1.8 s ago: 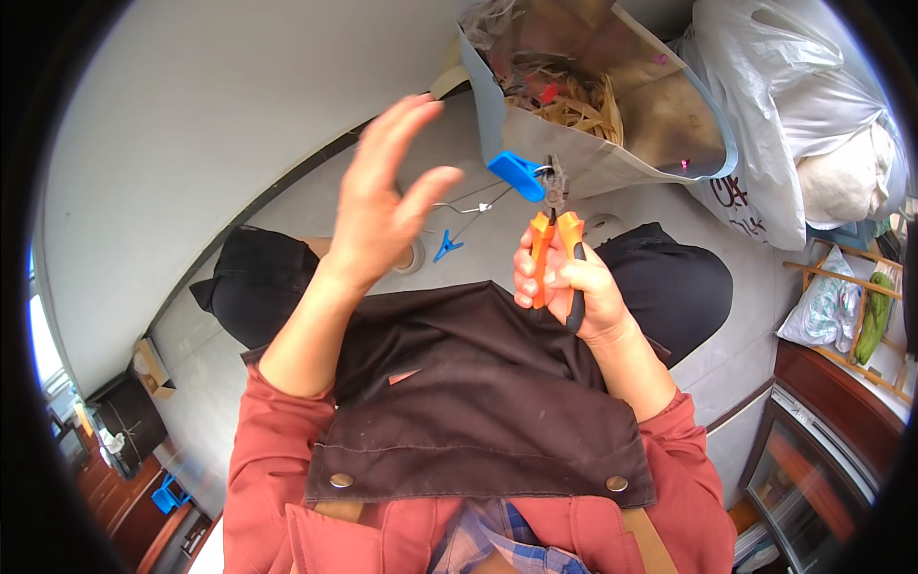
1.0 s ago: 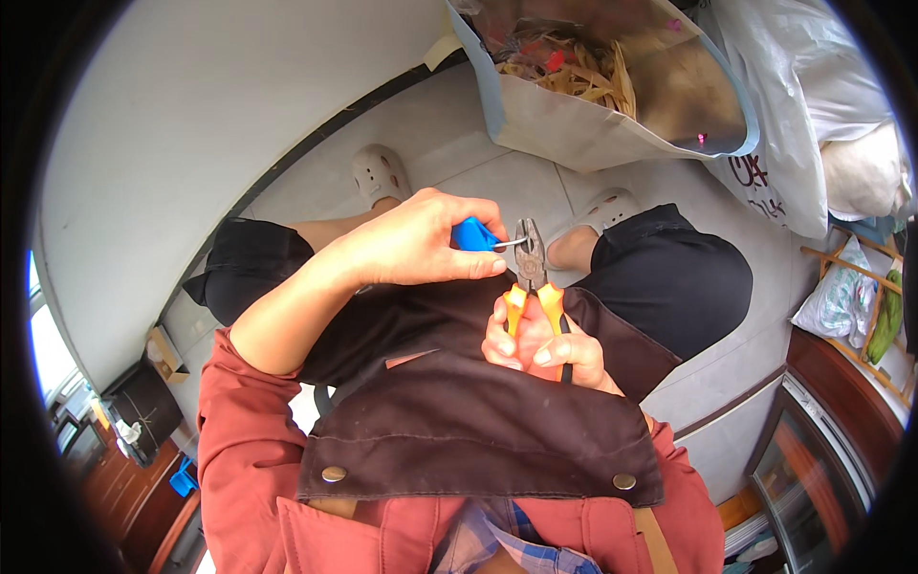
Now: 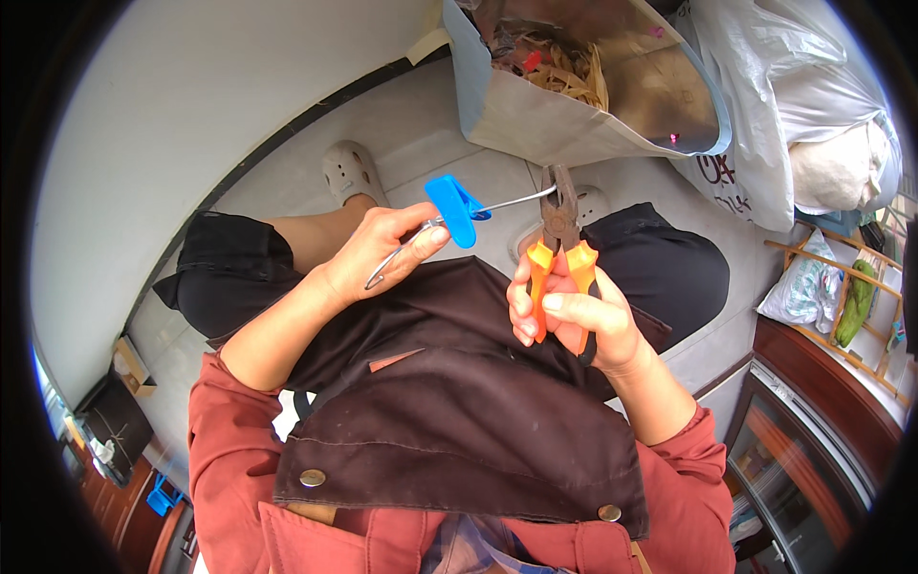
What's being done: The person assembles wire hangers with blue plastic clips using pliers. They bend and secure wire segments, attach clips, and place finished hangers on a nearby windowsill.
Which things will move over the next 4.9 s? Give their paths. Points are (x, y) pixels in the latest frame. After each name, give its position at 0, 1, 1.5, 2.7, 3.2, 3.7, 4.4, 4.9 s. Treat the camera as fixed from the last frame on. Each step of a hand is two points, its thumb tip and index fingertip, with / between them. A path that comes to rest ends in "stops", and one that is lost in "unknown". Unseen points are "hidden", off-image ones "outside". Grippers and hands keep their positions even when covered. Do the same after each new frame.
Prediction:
orange-handled pliers: (561, 251) (501, 199) (498, 183) (545, 196) (573, 194) (569, 200) (567, 204) (571, 219)
wire hanger with blue clips: (429, 225) (415, 222) (407, 196) (431, 177) (455, 188) (418, 181) (422, 188) (420, 192)
blue plastic clip: (456, 210) (432, 201) (432, 182) (480, 158) (508, 167) (471, 141) (476, 163) (473, 170)
left hand: (446, 232)/(441, 231) (423, 222)/(406, 241) (429, 187)/(417, 211) (462, 154)/(465, 186) (483, 180)/(489, 204) (448, 164)/(456, 172) (458, 184)/(458, 180) (455, 185)/(451, 182)
right hand: (550, 300)/(525, 276) (498, 221)/(506, 201) (494, 216)/(509, 199) (539, 245)/(513, 206) (551, 239)/(547, 199) (580, 258)/(522, 206) (569, 257)/(521, 208) (584, 268)/(532, 229)

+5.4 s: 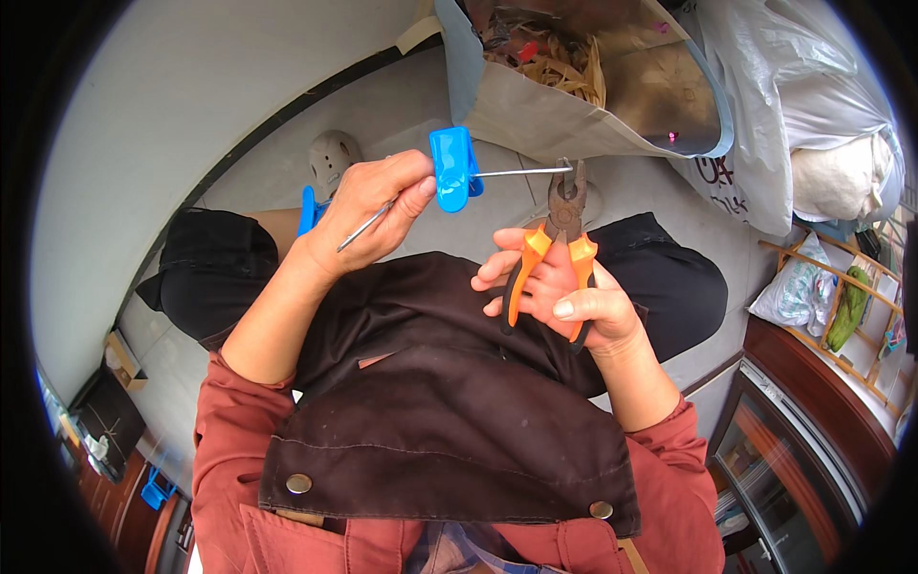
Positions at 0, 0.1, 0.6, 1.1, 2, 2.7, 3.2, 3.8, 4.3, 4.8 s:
orange-handled pliers: (562, 240) (562, 238) (552, 235) (515, 230) (531, 227) (590, 202) (588, 224) (643, 175) (626, 115) (616, 152)
wire hanger with blue clips: (394, 201) (396, 202) (392, 199) (379, 216) (403, 206) (419, 215) (420, 193) (453, 148) (456, 102) (444, 136)
blue plastic clip: (453, 168) (455, 169) (447, 169) (419, 191) (438, 199) (477, 175) (481, 183) (525, 135) (525, 88) (506, 107)
left hand: (438, 186)/(431, 187) (437, 186)/(434, 184) (437, 189)/(443, 185) (404, 214)/(408, 210) (421, 192)/(416, 211) (459, 177)/(451, 198) (463, 166)/(444, 209) (500, 145)/(476, 176) (506, 89)/(495, 123) (487, 90)/(463, 127)
right hand: (563, 303)/(506, 236) (563, 304)/(507, 239) (550, 281)/(512, 265) (492, 255)/(486, 249) (523, 255)/(532, 230) (556, 239)/(572, 195) (564, 279)/(563, 240) (622, 200)/(645, 154) (602, 147)/(615, 113) (593, 207)/(586, 168)

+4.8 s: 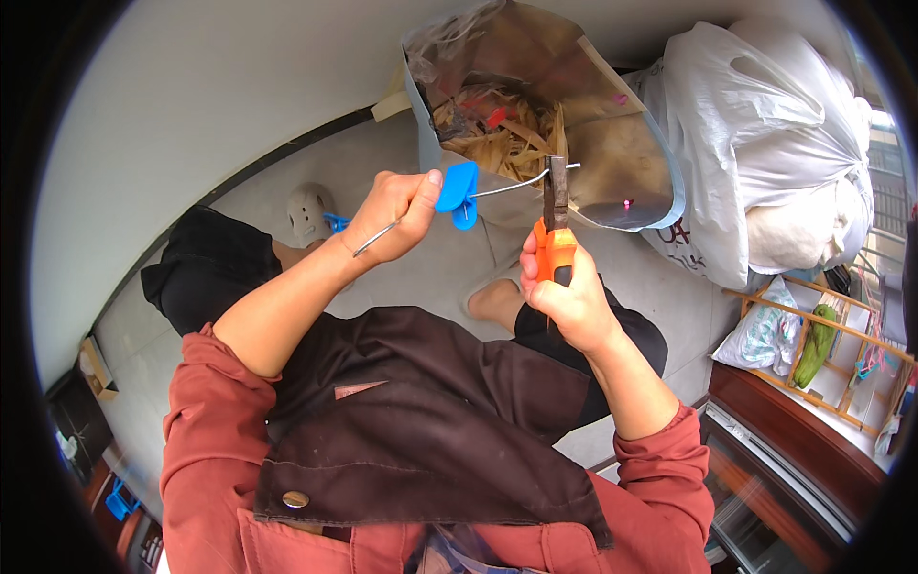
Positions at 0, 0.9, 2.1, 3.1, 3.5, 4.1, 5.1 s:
orange-handled pliers: (555, 237) (534, 281) (497, 265) (508, 306) (519, 295) (562, 270) (564, 224)
wire hanger with blue clips: (402, 220) (402, 229) (386, 245) (385, 270) (395, 255) (441, 216) (419, 198)
blue plastic clip: (459, 192) (472, 186) (419, 243) (424, 282) (437, 262) (495, 217) (466, 196)
left hand: (442, 177)/(421, 209) (456, 170)/(440, 214) (401, 236)/(383, 252) (418, 259)/(398, 290) (436, 238)/(416, 271) (488, 187)/(472, 230) (446, 204)/(424, 225)
right hand: (530, 289)/(527, 251) (531, 352)/(485, 288) (484, 289)/(503, 261) (505, 345)/(511, 317) (504, 341)/(498, 310) (558, 337)/(522, 273) (556, 251)/(573, 220)

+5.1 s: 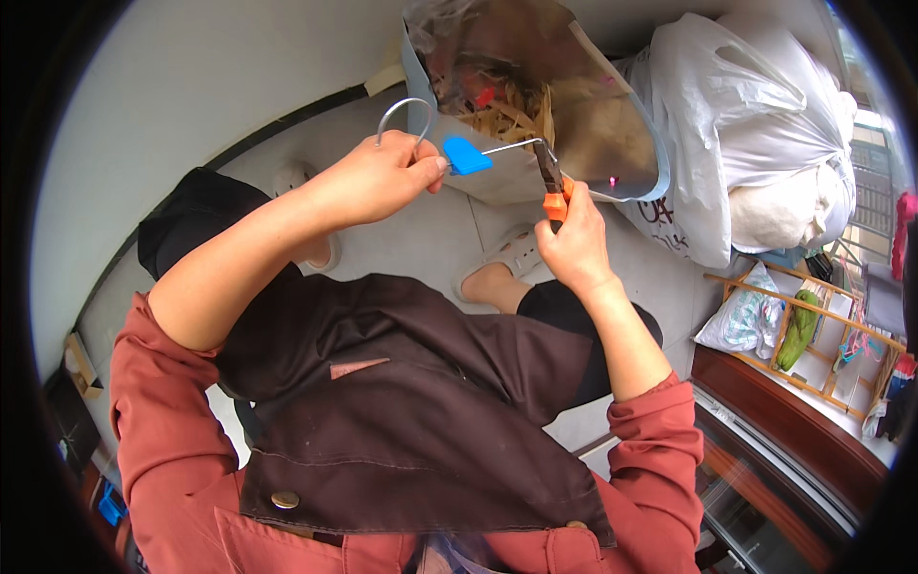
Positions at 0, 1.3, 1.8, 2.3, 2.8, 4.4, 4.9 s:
orange-handled pliers: (555, 191) (591, 130) (584, 135) (580, 140) (569, 138) (593, 131) (599, 117)
wire hanger with blue clips: (416, 161) (439, 185) (440, 187) (442, 191) (440, 193) (403, 177) (405, 169)
blue plastic clip: (465, 156) (495, 140) (494, 140) (490, 148) (486, 152) (442, 155) (446, 125)
left hand: (445, 162)/(421, 185) (475, 153)/(472, 183) (474, 164)/(473, 186) (472, 166)/(468, 192) (468, 170)/(466, 194) (432, 147)/(433, 184) (436, 138)/(441, 166)
right hand: (547, 217)/(565, 187) (576, 161)/(606, 123) (571, 159)/(593, 129) (568, 166)/(595, 128) (559, 170)/(588, 127) (606, 166)/(612, 128) (601, 159)/(586, 110)

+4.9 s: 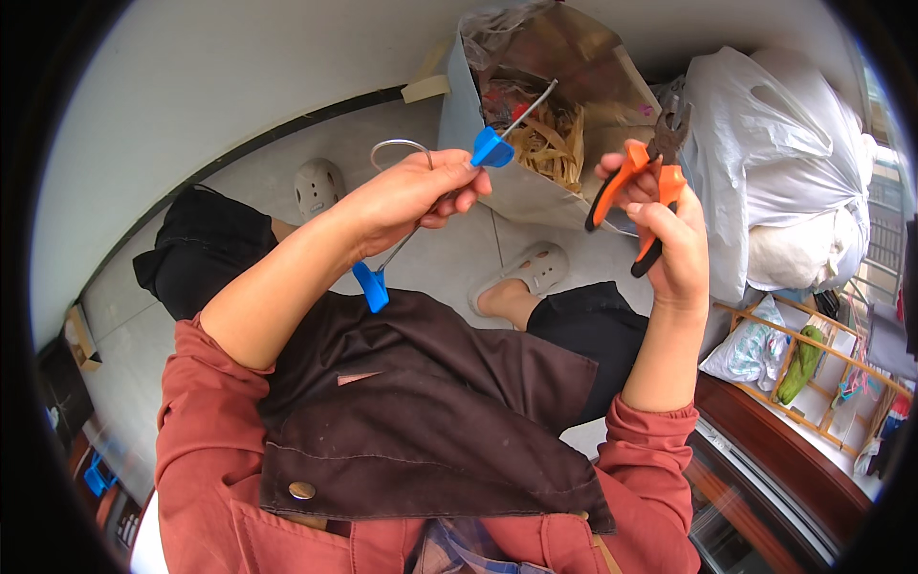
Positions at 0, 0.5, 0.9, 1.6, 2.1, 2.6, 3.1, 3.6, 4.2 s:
orange-handled pliers: (653, 169) (579, 191) (712, 221) (624, 202) (610, 239) (496, 250) (443, 255) (483, 208) (483, 208)
wire hanger with blue clips: (445, 191) (471, 228) (441, 285) (481, 192) (479, 205) (372, 158) (357, 110) (338, 83) (342, 86)
blue plastic clip: (491, 149) (526, 189) (706, 187) (563, 197) (550, 223) (425, 160) (380, 137) (349, 125) (360, 118)
left hand: (480, 162)/(481, 192) (508, 202)/(509, 237) (487, 281)/(475, 309) (531, 223)/(527, 156) (527, 232)/(528, 198) (414, 174)/(399, 140) (390, 127)/(370, 109) (348, 78)/(339, 101) (362, 84)/(344, 104)
right hand: (642, 203)/(631, 149) (541, 215)/(554, 179) (722, 208)/(729, 185) (573, 219)/(624, 172) (554, 271)/(619, 194) (480, 272)/(506, 228) (453, 261)/(458, 247) (598, 144)/(590, 143) (536, 156)/(533, 152)

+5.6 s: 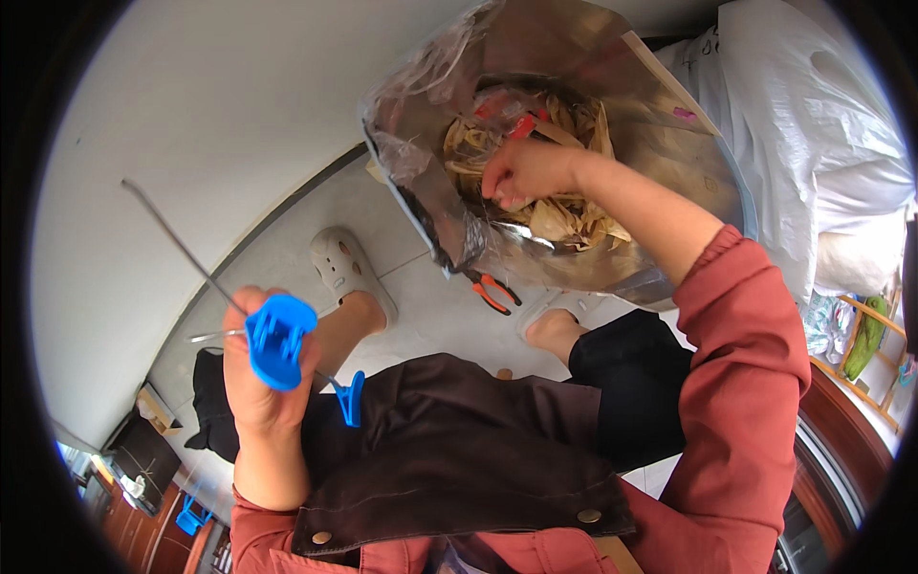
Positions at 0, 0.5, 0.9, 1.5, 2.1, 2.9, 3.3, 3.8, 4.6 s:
wire hanger with blue clips: (247, 327) (252, 307) (257, 298) (255, 310) (243, 286) (242, 273) stops
blue plastic clip: (280, 340) (276, 345) (279, 330) (278, 349) (256, 321) (253, 301) (254, 311) stops
left hand: (239, 330)/(262, 312) (248, 301)/(262, 311) (247, 298)/(270, 304) (242, 297)/(267, 318) (245, 287)/(258, 296) (260, 300)/(256, 270) (243, 278)/(256, 284) (244, 283)/(254, 293) (248, 285)/(255, 287)
right hand: (501, 194)/(493, 194) (495, 206)/(492, 206) (509, 220)/(504, 215) (490, 195)/(489, 197) (510, 218)/(508, 218) (509, 212)/(506, 211) (494, 202)/(492, 205) (489, 192)/(485, 185) (530, 224)/(528, 223)

